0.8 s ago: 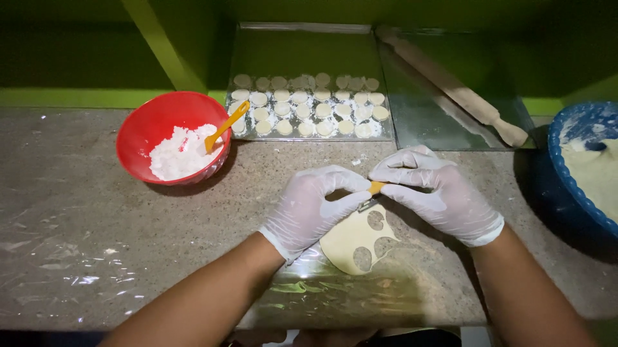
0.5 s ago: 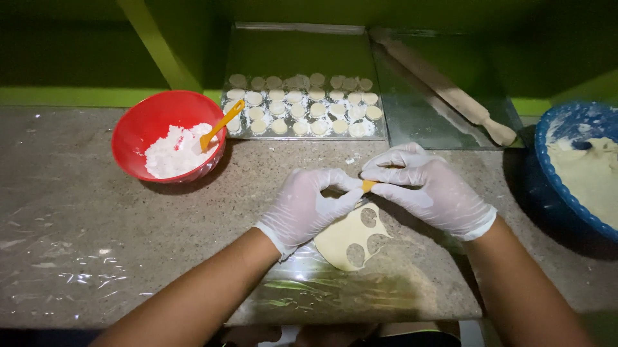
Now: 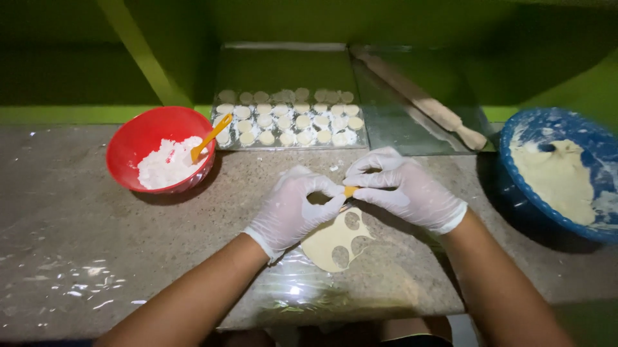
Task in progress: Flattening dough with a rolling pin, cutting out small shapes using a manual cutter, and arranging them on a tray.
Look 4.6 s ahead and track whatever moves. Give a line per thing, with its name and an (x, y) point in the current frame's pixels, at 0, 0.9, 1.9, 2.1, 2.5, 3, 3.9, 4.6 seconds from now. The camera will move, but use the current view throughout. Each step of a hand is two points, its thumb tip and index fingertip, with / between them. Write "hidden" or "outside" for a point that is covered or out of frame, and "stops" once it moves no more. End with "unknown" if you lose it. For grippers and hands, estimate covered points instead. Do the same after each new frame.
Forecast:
metal dough cutter with yellow handle: (349, 197) (375, 178) (413, 186) stops
left hand: (346, 202)/(341, 198) (333, 183)/(335, 179) (328, 198)/(325, 190) (326, 197)/(324, 190) (332, 200)/(328, 196) (332, 204)/(333, 199) (332, 200)/(332, 197) (328, 200)/(337, 195)
right hand: (352, 197)/(346, 183) (376, 166)/(371, 163) (342, 200)/(329, 178) (342, 202)/(330, 179) (343, 201)/(333, 179) (341, 208)/(333, 184) (339, 207)/(349, 208) (348, 209)/(352, 207)

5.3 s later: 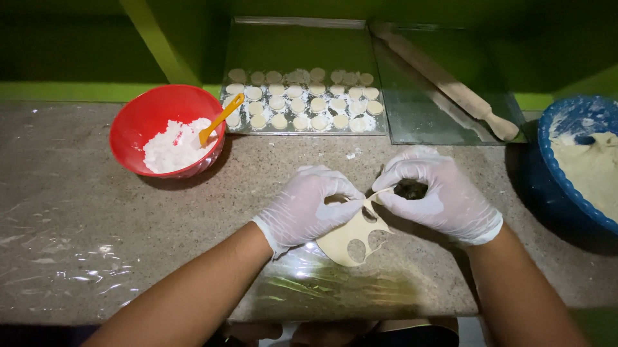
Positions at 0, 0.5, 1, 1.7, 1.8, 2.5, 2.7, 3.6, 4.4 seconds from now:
small round dough piece: hidden hidden (372, 188) (371, 182) (371, 180) (370, 185) (370, 184) (370, 179) (416, 132)
left hand: (362, 207)/(361, 203) (368, 218)/(364, 211) (367, 196)/(365, 194) (371, 179)/(369, 183) (375, 191)/(368, 180) (372, 198)/(364, 190) (366, 176)/(366, 172) (368, 186)/(363, 154) (351, 181)/(360, 175)
right hand: (377, 198)/(377, 192) (377, 199)/(378, 192) (371, 193)/(373, 181) (372, 186)/(376, 172) (375, 184)/(375, 172) (367, 188)/(369, 181) (367, 188)/(371, 175) (363, 187)/(366, 175) (413, 137)/(417, 124)

